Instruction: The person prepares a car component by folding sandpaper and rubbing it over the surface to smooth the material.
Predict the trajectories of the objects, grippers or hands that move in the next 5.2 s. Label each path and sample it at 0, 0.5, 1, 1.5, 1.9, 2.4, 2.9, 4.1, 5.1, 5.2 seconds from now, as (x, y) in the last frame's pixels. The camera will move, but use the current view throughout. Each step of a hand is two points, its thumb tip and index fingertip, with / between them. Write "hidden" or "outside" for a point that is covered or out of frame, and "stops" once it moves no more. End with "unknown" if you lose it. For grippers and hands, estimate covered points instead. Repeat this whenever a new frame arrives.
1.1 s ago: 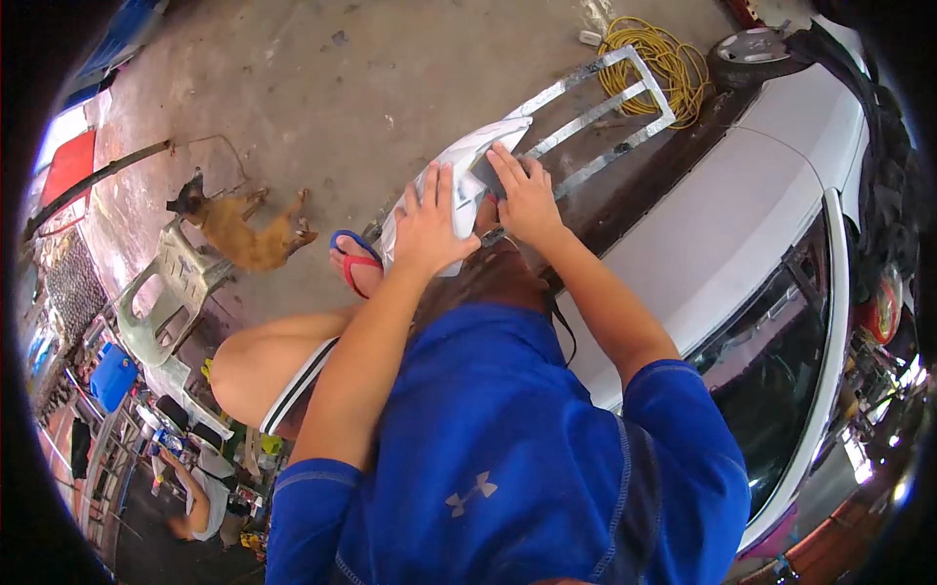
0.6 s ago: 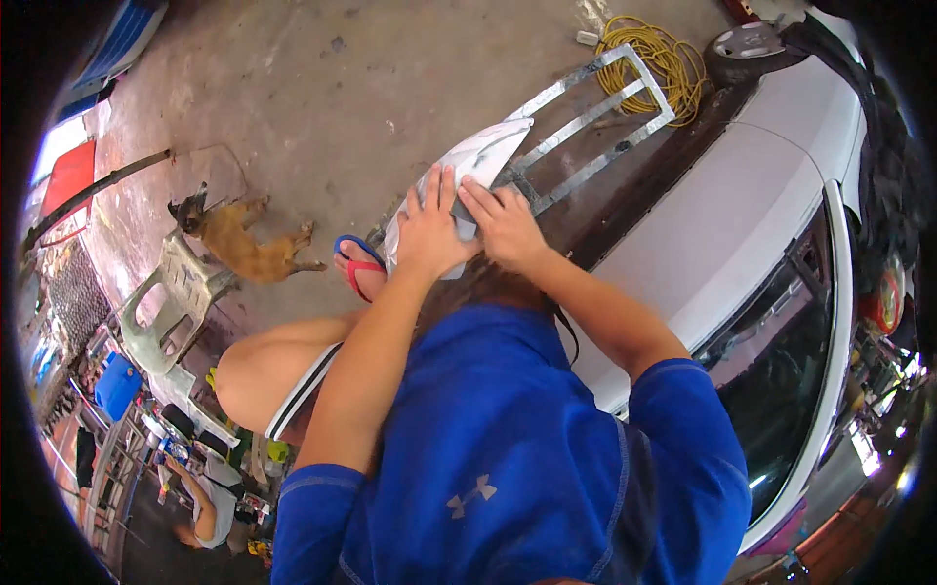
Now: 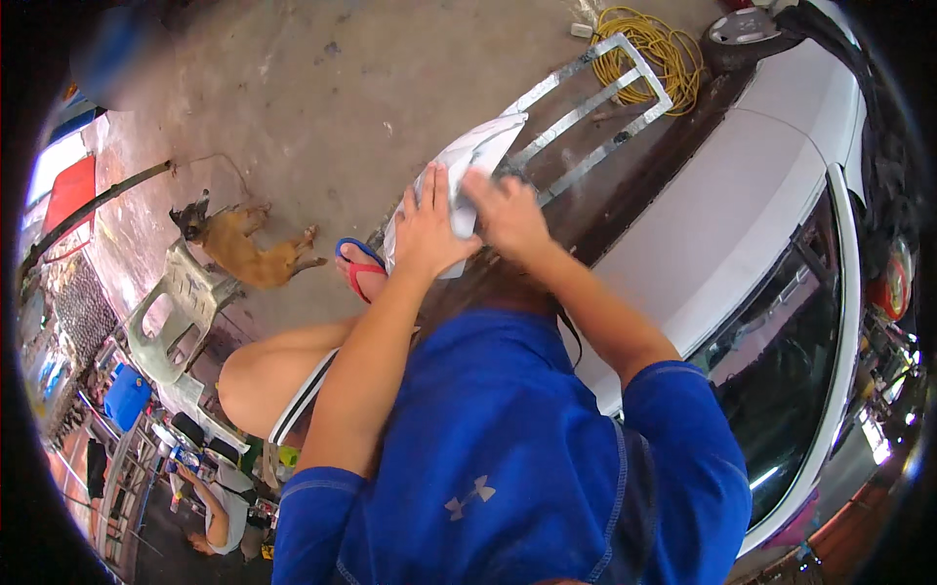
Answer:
white car body component: (452, 181) (453, 181) (459, 180) (463, 180) (453, 179) (488, 183) (421, 198) (470, 188) stops
folded gray sandpaper: (471, 200) (465, 212) (513, 161) (530, 154) (477, 192) (520, 183) (459, 202) (565, 175) (533, 194) (533, 194)
left hand: (474, 240)/(439, 167) (473, 238)/(439, 164) (474, 240)/(431, 166) (474, 239)/(428, 169) (465, 237)/(421, 168) (471, 222)/(480, 161) (433, 159)/(410, 150) (390, 233)/(396, 225) (224, 59)/(263, 45) (248, 53)/(268, 68)
right hand: (493, 204)/(481, 171) (488, 209)/(473, 178) (501, 187)/(491, 156) (513, 185)/(503, 148) (495, 205)/(472, 174) (496, 190)/(503, 158) (446, 205)/(442, 177) (574, 190)/(598, 173) (253, 45)/(283, 16) (293, 25)/(317, 15)

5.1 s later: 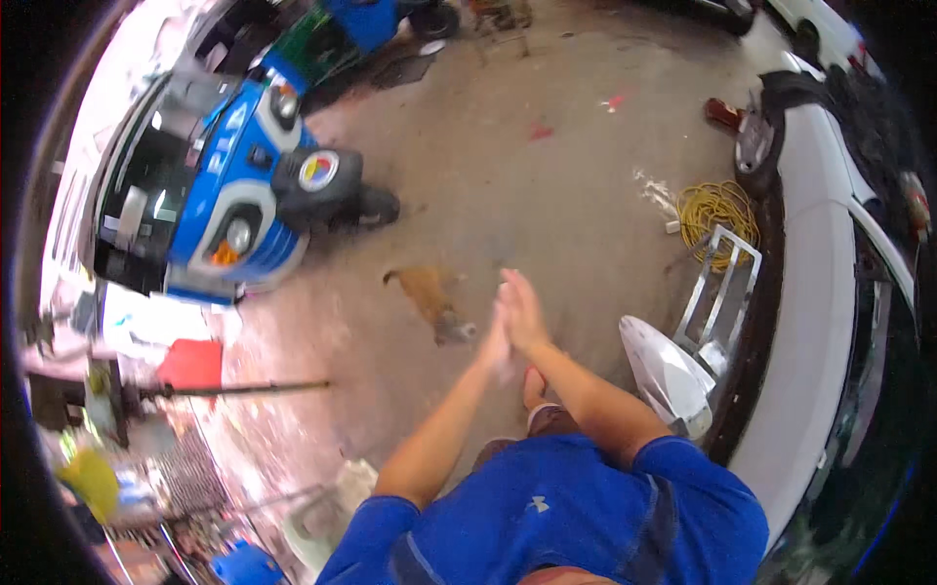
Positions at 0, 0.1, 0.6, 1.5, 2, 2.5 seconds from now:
left hand: (492, 299)/(509, 292) (501, 298)/(515, 311) (487, 256)/(477, 273) (664, 78)/(659, 83) (664, 20)/(656, 23) (705, 7)/(700, 11)
right hand: (502, 292)/(510, 269) (522, 277)/(528, 269) (645, 221)/(649, 226) (735, 82)/(737, 89) (698, 130)/(694, 134) (780, 62)/(780, 65)

